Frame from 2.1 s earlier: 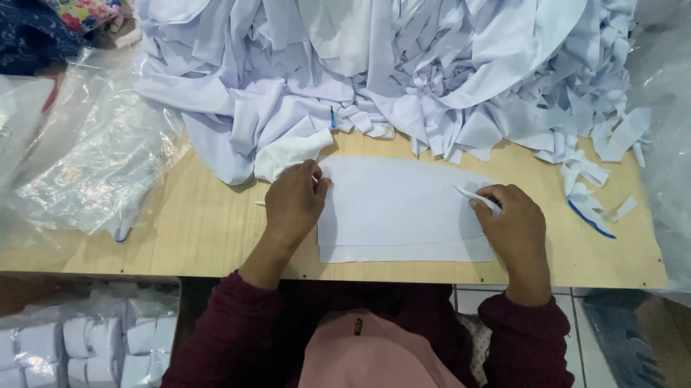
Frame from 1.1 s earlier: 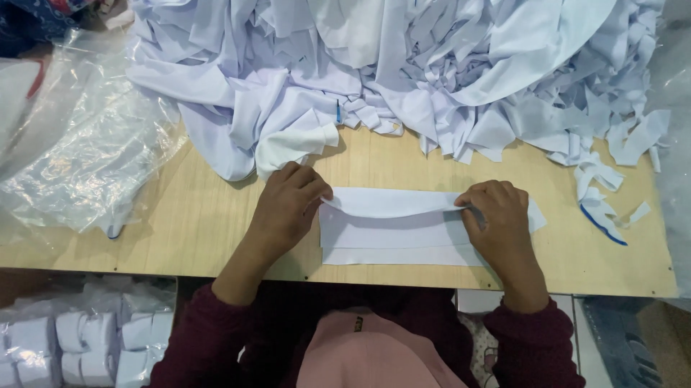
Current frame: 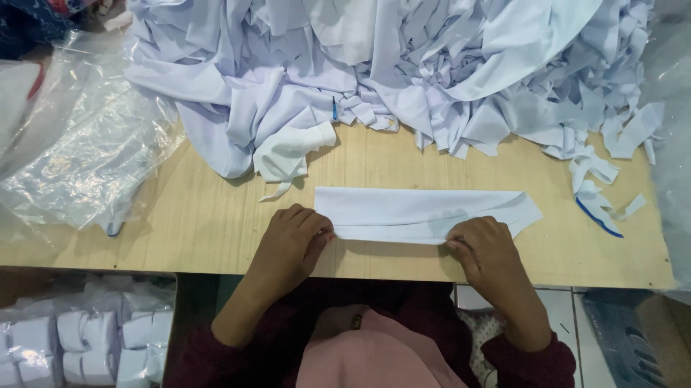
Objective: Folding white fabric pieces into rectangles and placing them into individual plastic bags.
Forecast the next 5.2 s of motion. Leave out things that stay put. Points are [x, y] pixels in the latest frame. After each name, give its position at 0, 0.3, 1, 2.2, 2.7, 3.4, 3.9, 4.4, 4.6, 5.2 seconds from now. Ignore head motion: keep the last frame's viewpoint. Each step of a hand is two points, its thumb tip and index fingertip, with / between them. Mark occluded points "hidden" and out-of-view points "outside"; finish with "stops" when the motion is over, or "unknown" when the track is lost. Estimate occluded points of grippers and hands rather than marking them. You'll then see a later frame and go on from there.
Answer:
white fabric piece: [416, 216] [406, 205] [418, 205] [353, 201] [374, 202] [390, 199] [376, 218] [386, 203] [387, 201] [392, 187]
left hand: [330, 238]/[330, 235] [331, 198]/[327, 196] [405, 259]/[414, 243] [368, 225]/[346, 186] [338, 203]/[336, 196] [359, 230]/[352, 226] [339, 251]/[367, 247] [374, 214]/[368, 207] [372, 211]/[367, 195] [383, 177]/[374, 168]
right hand: [445, 240]/[447, 243] [441, 195]/[449, 194] [511, 225]/[516, 188] [359, 206]/[359, 186] [410, 222]/[409, 205] [372, 249]/[373, 230] [384, 262]/[381, 256] [399, 227]/[408, 202] [383, 239]/[385, 220] [403, 175]/[410, 164]

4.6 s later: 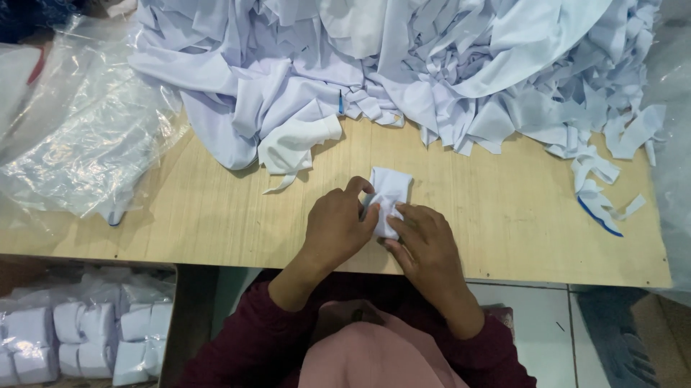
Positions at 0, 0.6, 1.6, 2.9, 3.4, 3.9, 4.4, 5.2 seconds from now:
white fabric piece: [390, 198] [395, 185] [374, 183] [385, 181] stops
left hand: [375, 209]/[370, 192] [386, 174]/[377, 166] [363, 181]/[357, 161] [9, 231]/outside [13, 210]/[11, 189] outside outside outside
right hand: [385, 237]/[387, 217] [406, 173]/[413, 163] [392, 205]/[382, 175] [38, 201]/[30, 199] outside [73, 112]/[74, 117] [136, 113]/[146, 96] [140, 124]/[125, 117]

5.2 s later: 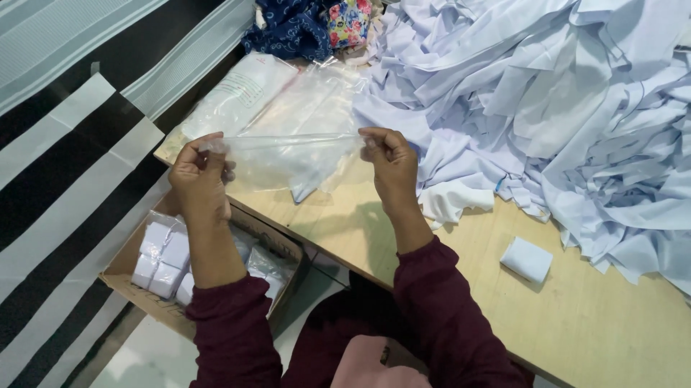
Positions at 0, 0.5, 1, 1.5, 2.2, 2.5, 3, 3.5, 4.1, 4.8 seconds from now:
white fabric piece: [526, 260] [526, 260] [526, 260] [520, 252] [522, 268] [524, 266] [538, 264] [608, 309] [604, 304] [585, 302]
clear plastic bag: [292, 162] [441, 240] [532, 292] [532, 292] [532, 292] [532, 292] [532, 292] [495, 283] [513, 288] [558, 308]
left hand: [226, 142]/[220, 138] [373, 182]/[375, 188] [422, 230]/[411, 200] [489, 306]/[494, 290] [500, 283]/[507, 274] [515, 257]/[508, 249] [522, 257]/[524, 250] [493, 307]/[502, 299] [537, 277]/[541, 278] [572, 279]/[583, 277]
right hand: [369, 138]/[363, 131] [541, 239]/[542, 231] [576, 269]/[585, 261] [518, 257]/[535, 249] [523, 294]/[527, 282] [534, 276]/[540, 262] [540, 273]/[544, 252] [625, 320]/[637, 313] [617, 312]/[631, 307] [597, 305]/[602, 294]

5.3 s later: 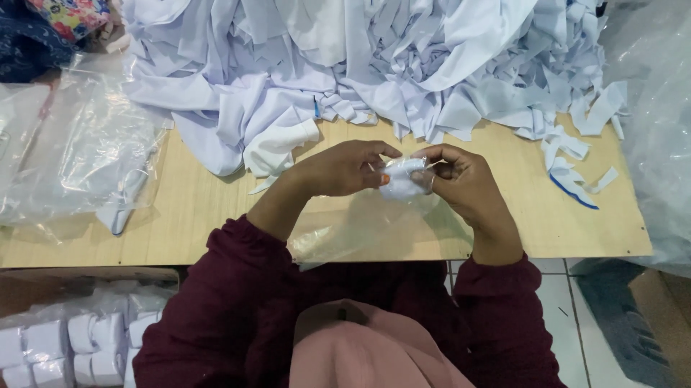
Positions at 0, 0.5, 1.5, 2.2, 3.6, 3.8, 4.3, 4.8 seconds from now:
white fabric piece: [404, 178] [368, 190] [346, 213] [343, 214] [299, 189] [288, 184] [279, 180] [279, 175]
clear plastic bag: [351, 216] [340, 228] [328, 229] [331, 223] [312, 208] [306, 201] [304, 196] [325, 178]
left hand: [387, 174]/[395, 156] [374, 185]/[377, 174] [345, 215]/[340, 178] [331, 230]/[334, 214] [356, 264]/[331, 219] [357, 265]/[326, 216] [354, 269]/[320, 208] [333, 217]/[320, 190]
right hand: [414, 178]/[415, 160] [381, 182]/[385, 168] [367, 186]/[367, 182] [360, 207]/[374, 199] [350, 206]/[336, 195] [341, 213]/[324, 196] [324, 213]/[310, 183] [384, 137]/[395, 120]

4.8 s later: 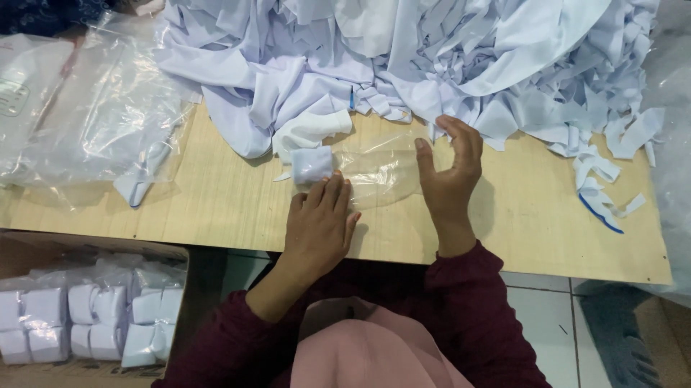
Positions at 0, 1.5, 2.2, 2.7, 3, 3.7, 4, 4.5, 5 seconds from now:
white fabric piece: [312, 164] [210, 153] [218, 160] stops
clear plastic bag: [365, 172] [278, 184] [261, 186] stops
white fabric piece with blue edge: hidden [417, 175] [418, 189] [422, 211] [411, 216] [448, 204] [457, 211] [436, 202] [425, 206]
left hand: [360, 213]/[347, 184] [261, 173]/[268, 160] [365, 181]/[366, 180] [385, 238]/[386, 240] [353, 196]/[365, 200] [338, 229]/[340, 224] [383, 252]/[386, 237] [377, 182]/[389, 188] [381, 195]/[363, 183]
right hand: [423, 137]/[438, 121] [474, 228]/[480, 234] [488, 227]/[492, 222] [386, 240]/[388, 218] [451, 197]/[453, 197] [602, 239]/[603, 237] [601, 247]/[598, 241] [444, 215]/[449, 209] [499, 217]/[504, 220]

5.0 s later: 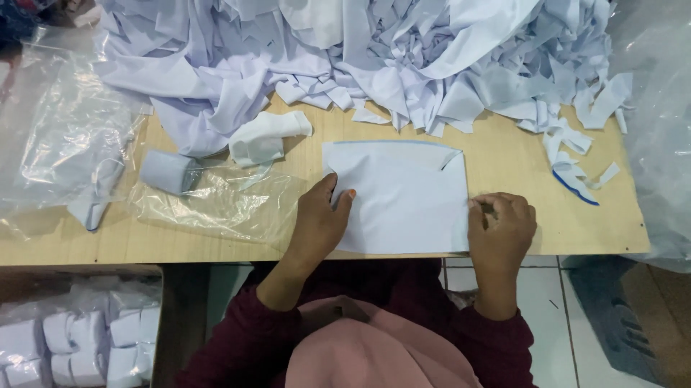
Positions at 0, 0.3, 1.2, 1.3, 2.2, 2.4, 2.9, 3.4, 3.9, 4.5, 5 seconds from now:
white fabric piece with blue edge: [397, 198] [397, 198] [390, 198] [390, 200] [382, 198] [382, 198] [383, 202] [380, 202] [358, 221] stops
long white fabric piece: [219, 86] [219, 86] [219, 86] [219, 86] [219, 86] [219, 86] [219, 86] [219, 86] [215, 93] [354, 180] [372, 172]
left hand: [350, 192]/[333, 181] [348, 188]/[330, 169] [346, 176]/[328, 167] [345, 165]/[328, 169] [314, 161]/[313, 161] [314, 161]/[310, 153] [326, 168]/[325, 147] [338, 174]/[340, 161] [217, 115]/[205, 105] [443, 277]/[459, 237] [296, 162]/[298, 158]
right hand: [474, 202]/[478, 204] [439, 208]/[448, 184] [429, 210]/[448, 178] [429, 210]/[447, 178] [427, 206]/[447, 173] [428, 205]/[445, 174] [436, 188]/[450, 176] [444, 187]/[449, 184] [460, 189]/[463, 179] [534, 194]/[529, 179] [465, 207]/[473, 205]

